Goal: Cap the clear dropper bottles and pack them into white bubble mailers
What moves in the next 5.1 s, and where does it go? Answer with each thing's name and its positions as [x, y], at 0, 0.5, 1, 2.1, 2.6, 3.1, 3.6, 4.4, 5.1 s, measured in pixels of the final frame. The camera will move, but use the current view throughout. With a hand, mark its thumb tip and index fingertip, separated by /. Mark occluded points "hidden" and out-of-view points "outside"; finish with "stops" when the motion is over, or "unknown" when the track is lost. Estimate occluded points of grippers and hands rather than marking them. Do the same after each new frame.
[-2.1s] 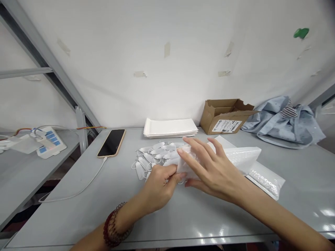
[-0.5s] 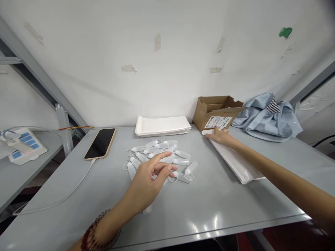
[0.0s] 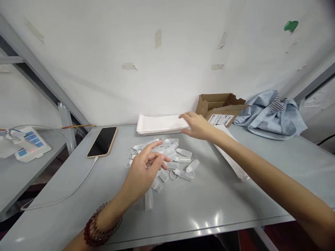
white bubble mailer: [163, 123] [163, 123] [186, 125] [196, 147] [192, 151] [190, 157] [185, 148] [185, 154] [186, 144]
clear dropper bottle: hidden hidden hidden [154, 180] [153, 178] [161, 166] hidden hidden hidden
clear dropper bottle: hidden hidden hidden hidden hidden hidden [152, 170] [152, 159] hidden
left hand: [164, 154]/[164, 143] [150, 142]/[150, 136] [165, 158]/[166, 156] [157, 166]/[159, 162] [144, 179]/[156, 177] [160, 167]/[168, 158] [147, 172]/[157, 169] [156, 161]/[160, 152] [140, 180]/[131, 189]
right hand: [183, 129]/[180, 119] [163, 129]/[160, 114] [187, 137]/[180, 115] [203, 151]/[189, 142] [200, 158]/[184, 142] [188, 166]/[177, 146] [192, 158]/[185, 137] [189, 165]/[179, 145] [193, 154]/[192, 131]

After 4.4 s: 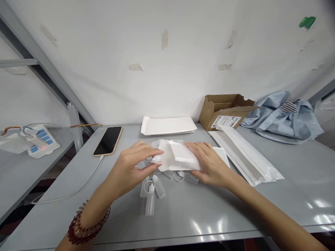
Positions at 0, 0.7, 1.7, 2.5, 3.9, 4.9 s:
white bubble mailer: [191, 156] [195, 146] [192, 154] [192, 154] [219, 136] hidden
clear dropper bottle: [144, 188] [144, 186] [141, 152] [157, 148] hidden hidden
left hand: [160, 162]/[164, 153] [144, 180]/[135, 189] [142, 153]/[138, 155] [156, 149]/[162, 147] [159, 160]/[152, 171] [161, 170]/[154, 177]
right hand: [193, 167]/[183, 146] [198, 156]/[197, 133] [194, 164]/[186, 144] [193, 164]/[186, 144] [205, 146]/[212, 126] unknown

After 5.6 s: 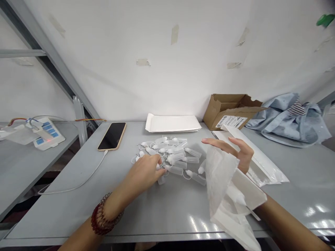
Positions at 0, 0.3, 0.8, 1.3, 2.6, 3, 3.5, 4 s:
white bubble mailer: [230, 188] [232, 190] [226, 192] [221, 194] [194, 156] [195, 155] [203, 156] [200, 152]
left hand: [164, 168]/[161, 167] [163, 169]/[161, 168] [160, 169]/[161, 166] [162, 158]/[158, 165] [180, 161]/[177, 178] [186, 172]/[182, 160] [182, 164]/[185, 172] [190, 178]/[191, 163]

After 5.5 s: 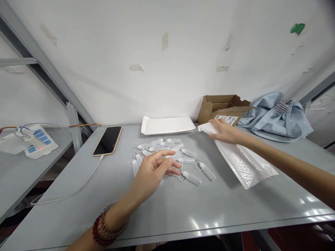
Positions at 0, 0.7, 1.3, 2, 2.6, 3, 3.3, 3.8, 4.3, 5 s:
white bubble mailer: [168, 124] [168, 124] [167, 123] [184, 144] [186, 149] [192, 150] [190, 148] [193, 143] [188, 151] [186, 154]
clear dropper bottle: hidden [136, 184] [136, 184] [136, 184] [136, 184] [136, 184] [136, 184] [136, 184] [146, 180] [160, 146]
left hand: [174, 156]/[177, 154] [173, 158]/[177, 155] [151, 139]/[155, 145] [163, 156]/[164, 154] [168, 165]/[161, 173] [166, 159]/[161, 167] [163, 158]/[161, 160] [152, 159]/[147, 160] [144, 180]/[138, 181] [153, 149]/[153, 142]
right hand: [210, 135]/[208, 124] [190, 131]/[192, 122] [170, 127]/[162, 123] [196, 150]/[179, 140] [181, 162]/[184, 142] [192, 156]/[182, 146] [199, 150]/[187, 139] [205, 154]/[196, 138] [203, 158]/[190, 143] [199, 162]/[185, 145]

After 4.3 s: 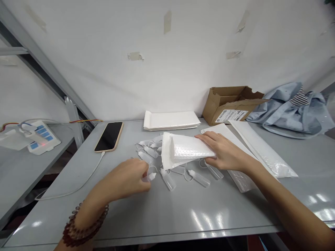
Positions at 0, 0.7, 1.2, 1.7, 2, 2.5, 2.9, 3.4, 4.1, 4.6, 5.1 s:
white bubble mailer: [193, 149] [191, 152] [190, 148] [188, 155] [187, 155] [188, 153] [188, 156] [192, 141] [185, 152] stops
clear dropper bottle: [148, 178] [162, 143] hidden hidden hidden hidden hidden hidden hidden hidden hidden
clear dropper bottle: hidden [142, 166] [139, 168] [145, 154] [147, 151] [151, 155] hidden hidden hidden hidden hidden
clear dropper bottle: [146, 158] [146, 158] [146, 158] hidden hidden hidden hidden [145, 158] [136, 145] [156, 147] hidden
left hand: [145, 178]/[139, 180] [155, 147]/[155, 139] [134, 169]/[140, 166] [147, 162]/[137, 168] [153, 158]/[149, 163] [148, 157]/[150, 156] [160, 156]/[164, 166] [139, 158]/[147, 155] [143, 144]/[146, 140] [153, 150]/[157, 145] [155, 149]/[159, 145]
right hand: [208, 156]/[194, 139] [204, 160]/[189, 142] [201, 158]/[189, 137] [197, 162]/[185, 142] [196, 163]/[184, 143] [197, 162]/[185, 143] [193, 164]/[183, 144] [201, 151]/[193, 129] [196, 160]/[186, 137] stops

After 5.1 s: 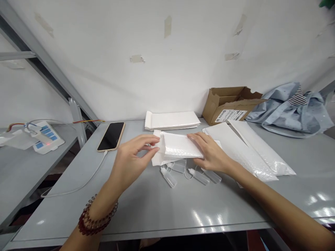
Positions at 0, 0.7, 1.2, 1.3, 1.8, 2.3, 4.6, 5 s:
white bubble mailer: [185, 147] [186, 150] [190, 148] [190, 148] [199, 153] [206, 155] hidden [234, 153]
left hand: [157, 147]/[160, 144] [158, 146]/[155, 139] [176, 151]/[176, 163] [176, 151]/[176, 166] [177, 157]/[177, 143] [182, 169]/[190, 165] [175, 150]/[176, 147] [165, 145]/[167, 141]
right hand: [195, 157]/[186, 138] [193, 159]/[185, 138] [184, 164]/[178, 152] [187, 166]/[178, 156] [195, 175]/[190, 171] [193, 173]/[186, 171] unknown

